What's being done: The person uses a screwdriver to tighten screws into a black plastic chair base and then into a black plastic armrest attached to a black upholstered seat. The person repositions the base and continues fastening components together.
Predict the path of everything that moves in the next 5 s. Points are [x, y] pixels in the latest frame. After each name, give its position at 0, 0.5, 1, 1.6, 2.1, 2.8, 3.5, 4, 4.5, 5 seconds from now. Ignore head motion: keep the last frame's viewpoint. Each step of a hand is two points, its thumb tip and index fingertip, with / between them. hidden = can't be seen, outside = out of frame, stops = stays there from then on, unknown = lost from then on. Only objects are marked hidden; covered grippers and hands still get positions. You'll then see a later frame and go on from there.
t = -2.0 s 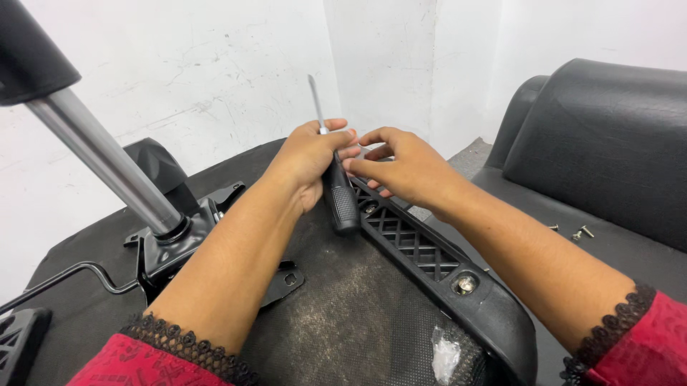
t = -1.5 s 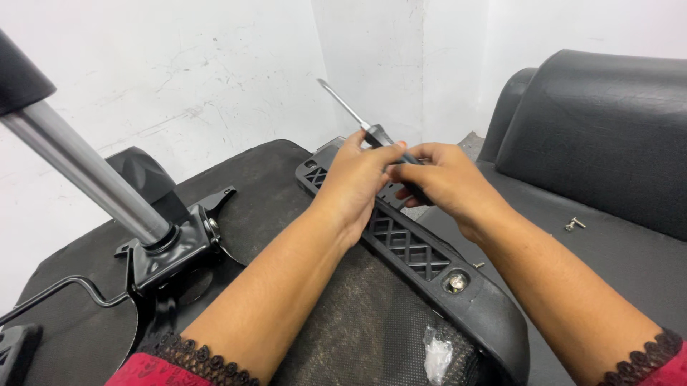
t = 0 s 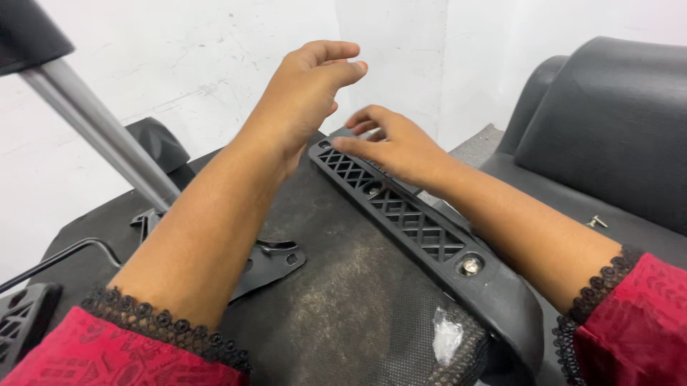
five-star chair base with gas lift and mounting plate: [118, 145] [118, 145] [114, 178] [116, 167] [111, 148] [123, 143] [123, 142] [112, 150] [114, 147] [106, 142]
left hand: [355, 71]/[352, 54] [205, 190]/[180, 224] [160, 310]/[129, 335] [166, 278]/[148, 300] [157, 257]/[152, 276] [102, 228]/[85, 209] [107, 220]/[94, 228] [108, 221]/[95, 236] [111, 224]/[104, 232] [116, 226]/[105, 235]
right hand: [338, 148]/[353, 129] [264, 258]/[273, 215] [239, 235]/[271, 227] [244, 224]/[269, 220] [234, 205]/[257, 210] [232, 199]/[255, 205] [222, 194]/[250, 203] [217, 189]/[234, 201] [218, 188]/[232, 200] [167, 183]/[204, 168]

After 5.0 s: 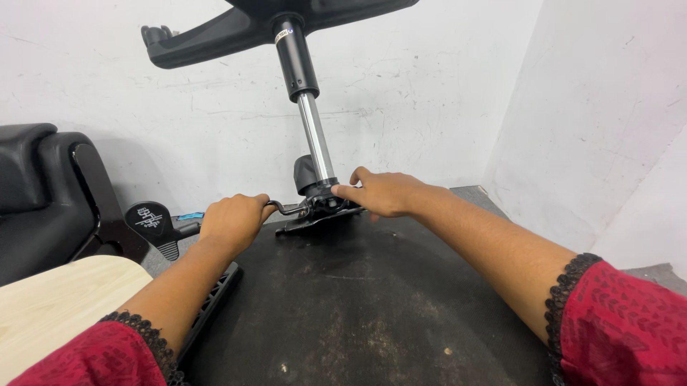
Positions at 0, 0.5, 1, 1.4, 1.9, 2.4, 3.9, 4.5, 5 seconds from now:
five-star chair base with gas lift and mounting plate: [317, 145] [322, 143] [312, 141] [311, 141] [301, 139] [288, 137] [295, 191] [296, 193] [298, 197]
left hand: [277, 209]/[263, 211] [280, 207]/[265, 210] [278, 203]/[264, 205] [278, 202]/[263, 206] [277, 202]/[262, 208] [268, 203]/[258, 209] [261, 230]/[268, 228] [263, 235]/[273, 234] [263, 237]/[273, 237]
right hand: [338, 193]/[363, 186] [335, 247]/[338, 201] [348, 198]/[338, 187] [347, 190]/[346, 183] [335, 176]/[335, 165] [327, 168]/[323, 154] [326, 187]/[320, 171] [329, 191]/[322, 174] [330, 194]/[323, 175]

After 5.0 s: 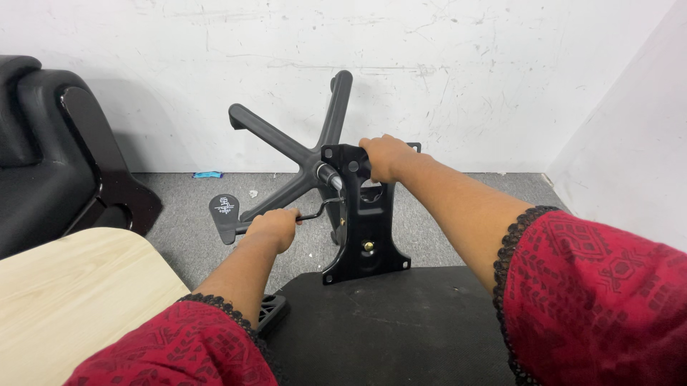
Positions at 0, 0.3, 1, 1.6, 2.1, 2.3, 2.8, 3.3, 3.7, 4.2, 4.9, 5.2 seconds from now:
five-star chair base with gas lift and mounting plate: [333, 178] [334, 181] [330, 203] [326, 200] [308, 206] [308, 212] [304, 213] [300, 202] [306, 201] [342, 150] stops
left hand: [286, 225]/[297, 222] [289, 226]/[297, 225] [290, 227]/[295, 227] [285, 228]/[293, 213] [264, 239]/[271, 223] [262, 239]/[263, 228] [251, 250]/[248, 244] [236, 240]/[231, 250] [255, 237]/[254, 247] [287, 231]/[277, 231] [268, 221]/[249, 232] [239, 229]/[221, 230]
right hand: [374, 179]/[367, 152] [371, 183]/[365, 151] [359, 185]/[358, 141] [368, 244]/[378, 193] [367, 254]/[365, 218] [365, 257]/[363, 225] [364, 254]/[364, 240] [358, 237]/[363, 222] [362, 242]/[366, 228] [365, 240]/[367, 227] [361, 244]/[366, 222] [422, 231]/[445, 206]

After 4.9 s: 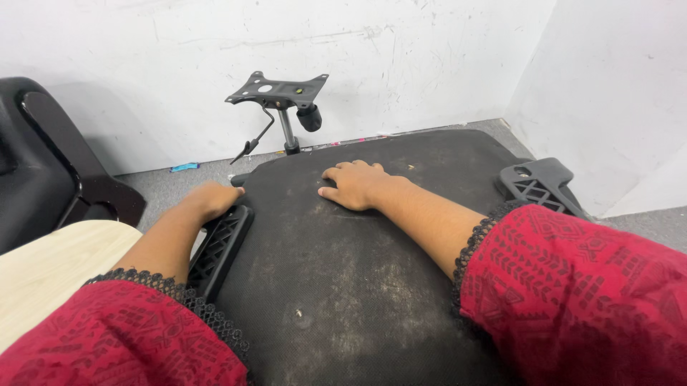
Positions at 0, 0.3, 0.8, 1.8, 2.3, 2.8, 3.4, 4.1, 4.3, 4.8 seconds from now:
black upholstered seat with armrests: [365, 268] [369, 267] [368, 289] [430, 318] [499, 358] outside [634, 364] [574, 364] [527, 379] [527, 379]
left hand: [239, 191]/[225, 205] [211, 198]/[196, 204] [175, 207]/[166, 215] [421, 186]/[397, 159] outside outside outside outside outside outside/[651, 191]
right hand: [320, 192]/[325, 176] [370, 171]/[391, 150] [468, 171]/[491, 158] [530, 216]/[560, 168] [637, 324]/[651, 256] outside outside outside outside outside

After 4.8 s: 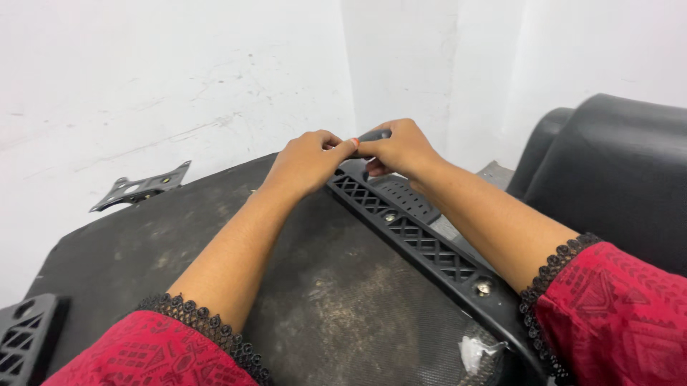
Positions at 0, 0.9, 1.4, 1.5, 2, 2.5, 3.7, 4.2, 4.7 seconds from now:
black-handled screwdriver: [363, 139] [131, 175] [127, 187] [121, 189] outside outside outside outside hidden
black upholstered seat with armrests: [268, 279] [242, 313] [231, 313] [230, 317] [220, 328] [205, 355] [191, 358] [194, 354] [192, 282]
left hand: [352, 144]/[339, 150] [84, 290]/[89, 272] [49, 305]/[25, 289] [47, 303]/[29, 292] outside outside outside outside outside
right hand: [352, 146]/[360, 151] [108, 136]/[137, 146] [102, 163]/[143, 146] [96, 176]/[136, 143] outside unknown

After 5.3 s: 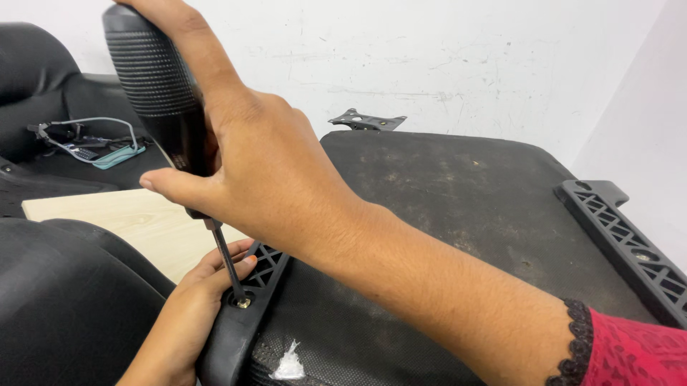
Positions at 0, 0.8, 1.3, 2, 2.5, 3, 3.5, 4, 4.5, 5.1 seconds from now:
black-handled screwdriver: [185, 145] [227, 135] [236, 131] [209, 133] [203, 134] [195, 143] [194, 144] [195, 145] [191, 145] [189, 147]
black upholstered seat with armrests: [440, 231] [433, 278] [453, 216] [443, 213] [441, 216] [440, 220] stops
left hand: [248, 256]/[256, 255] [259, 248]/[269, 241] [267, 240]/[279, 232] [247, 247]/[261, 251] [248, 248]/[260, 250] [252, 251]/[263, 248] [251, 249]/[262, 251] [244, 251]/[262, 251] stops
right hand: [146, 180]/outside [192, 155]/outside [206, 142]/outside [175, 148]/outside [170, 152]/[202, 0] [161, 156]/[192, 10] [162, 167]/[178, 10] [172, 169]/[180, 16] [165, 169]/[176, 10] [158, 174]/[173, 10]

